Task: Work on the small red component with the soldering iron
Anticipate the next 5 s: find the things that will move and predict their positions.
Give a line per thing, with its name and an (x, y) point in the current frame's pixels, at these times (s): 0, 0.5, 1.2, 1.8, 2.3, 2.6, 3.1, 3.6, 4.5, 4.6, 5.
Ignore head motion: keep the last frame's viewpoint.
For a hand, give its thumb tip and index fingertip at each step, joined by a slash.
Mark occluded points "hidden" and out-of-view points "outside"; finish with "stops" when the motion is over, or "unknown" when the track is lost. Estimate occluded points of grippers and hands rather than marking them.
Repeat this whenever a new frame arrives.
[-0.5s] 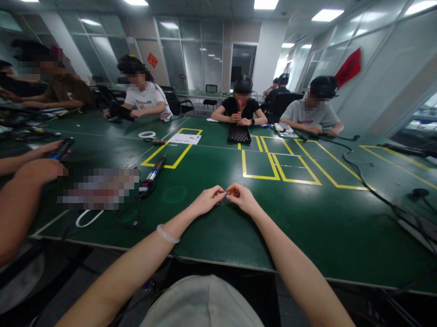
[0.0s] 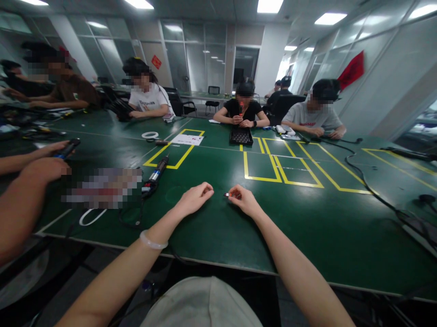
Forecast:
black corded soldering tool with blue label: (155, 176) (155, 176) (192, 180) (219, 187) (218, 187) (219, 187) (211, 185) (191, 181) (153, 175) stops
left hand: (212, 192)/(212, 193) (147, 195)/(137, 201) (210, 198)/(204, 201) (226, 215)/(221, 218) (225, 215)/(219, 218) (223, 196)/(225, 191) (218, 200)/(217, 200) unknown

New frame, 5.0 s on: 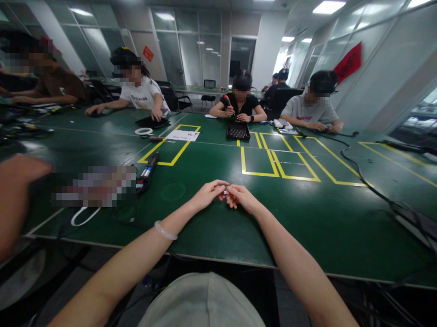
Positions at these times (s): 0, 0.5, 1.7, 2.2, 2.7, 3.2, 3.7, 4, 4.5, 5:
black corded soldering tool with blue label: (146, 172) (146, 172) (146, 172) (146, 172) (145, 174) (172, 174) (209, 181) (212, 184) stops
left hand: (226, 187)/(229, 186) (226, 194)/(223, 192) (222, 193)/(222, 191) (174, 185)/(173, 183) (145, 194)/(136, 201) (194, 190)/(188, 194) (220, 210)/(215, 212) (221, 213)/(215, 216) (221, 213)/(215, 216) (217, 193)/(219, 191)
right hand: (227, 187)/(227, 195) (227, 189)/(227, 191) (225, 196)/(224, 192) stops

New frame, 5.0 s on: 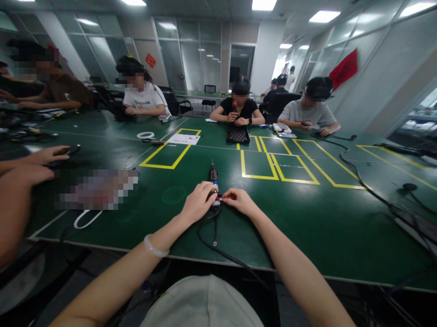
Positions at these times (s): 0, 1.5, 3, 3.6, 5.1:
black corded soldering tool with blue label: (214, 186) (143, 173) (141, 175) (141, 175) (147, 176)
left hand: (217, 195)/(219, 194) (151, 186)/(150, 180) (224, 195)/(223, 194) (222, 199)/(223, 196) (154, 193)/(144, 200)

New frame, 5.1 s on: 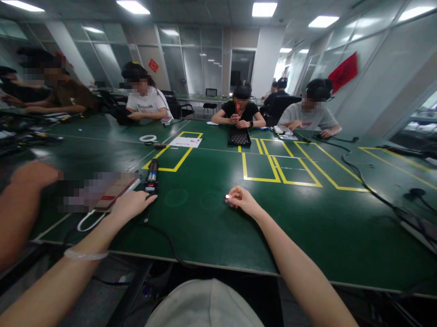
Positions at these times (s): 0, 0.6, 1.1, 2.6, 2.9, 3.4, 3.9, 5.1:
black corded soldering tool with blue label: (152, 178) (192, 183) (218, 188) (217, 187) (209, 185) (164, 180) (152, 178) (152, 179)
left hand: (157, 196)/(148, 202) (207, 202)/(198, 207) (226, 214)/(217, 218) (226, 201)/(226, 201) (216, 201)/(214, 201) (172, 192)/(171, 192) (157, 190)/(152, 185) (228, 193)/(231, 188)

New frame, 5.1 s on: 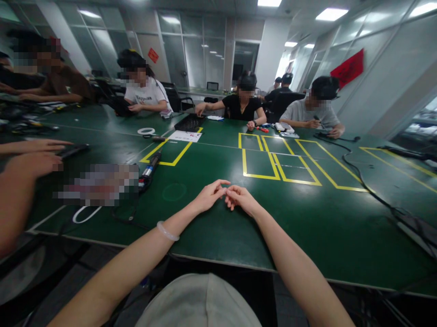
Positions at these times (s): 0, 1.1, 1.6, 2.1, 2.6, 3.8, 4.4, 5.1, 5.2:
black corded soldering tool with blue label: (147, 172) (147, 172) (147, 172) (147, 172) (158, 171) (217, 183) (218, 182) (214, 181) (209, 179)
left hand: (226, 189)/(230, 184) (224, 191)/(225, 195) (225, 193)/(225, 196) (163, 184)/(160, 183) (160, 190)/(153, 197) (227, 210)/(220, 215) (226, 207)/(218, 213) (225, 195)/(224, 194) (221, 194)/(220, 195)
right hand: (227, 191)/(227, 194) (228, 195)/(229, 190) (228, 195)/(228, 192) (228, 196)/(228, 192) (228, 197)/(228, 194) (229, 197)/(227, 195) (231, 194)/(227, 195) (236, 193)/(228, 191) (236, 193)/(228, 192)

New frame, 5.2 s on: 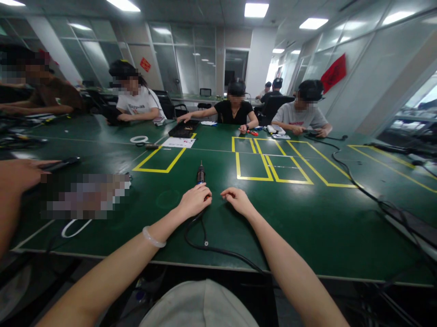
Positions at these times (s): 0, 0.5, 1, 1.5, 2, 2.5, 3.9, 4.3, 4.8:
black corded soldering tool with blue label: (200, 184) (160, 180) (145, 178) stops
left hand: (213, 198)/(214, 199) (172, 192)/(174, 189) (148, 191)/(140, 186) (169, 184)/(169, 185) (224, 200)/(227, 188) (219, 198)/(219, 196) (214, 201)/(216, 197) (201, 195)/(202, 190) (140, 200)/(127, 205)
right hand: (228, 196)/(221, 196) (227, 195)/(221, 196) (226, 197)/(221, 197) (225, 197)/(221, 198) (221, 193)/(223, 197) (220, 198)/(222, 195) stops

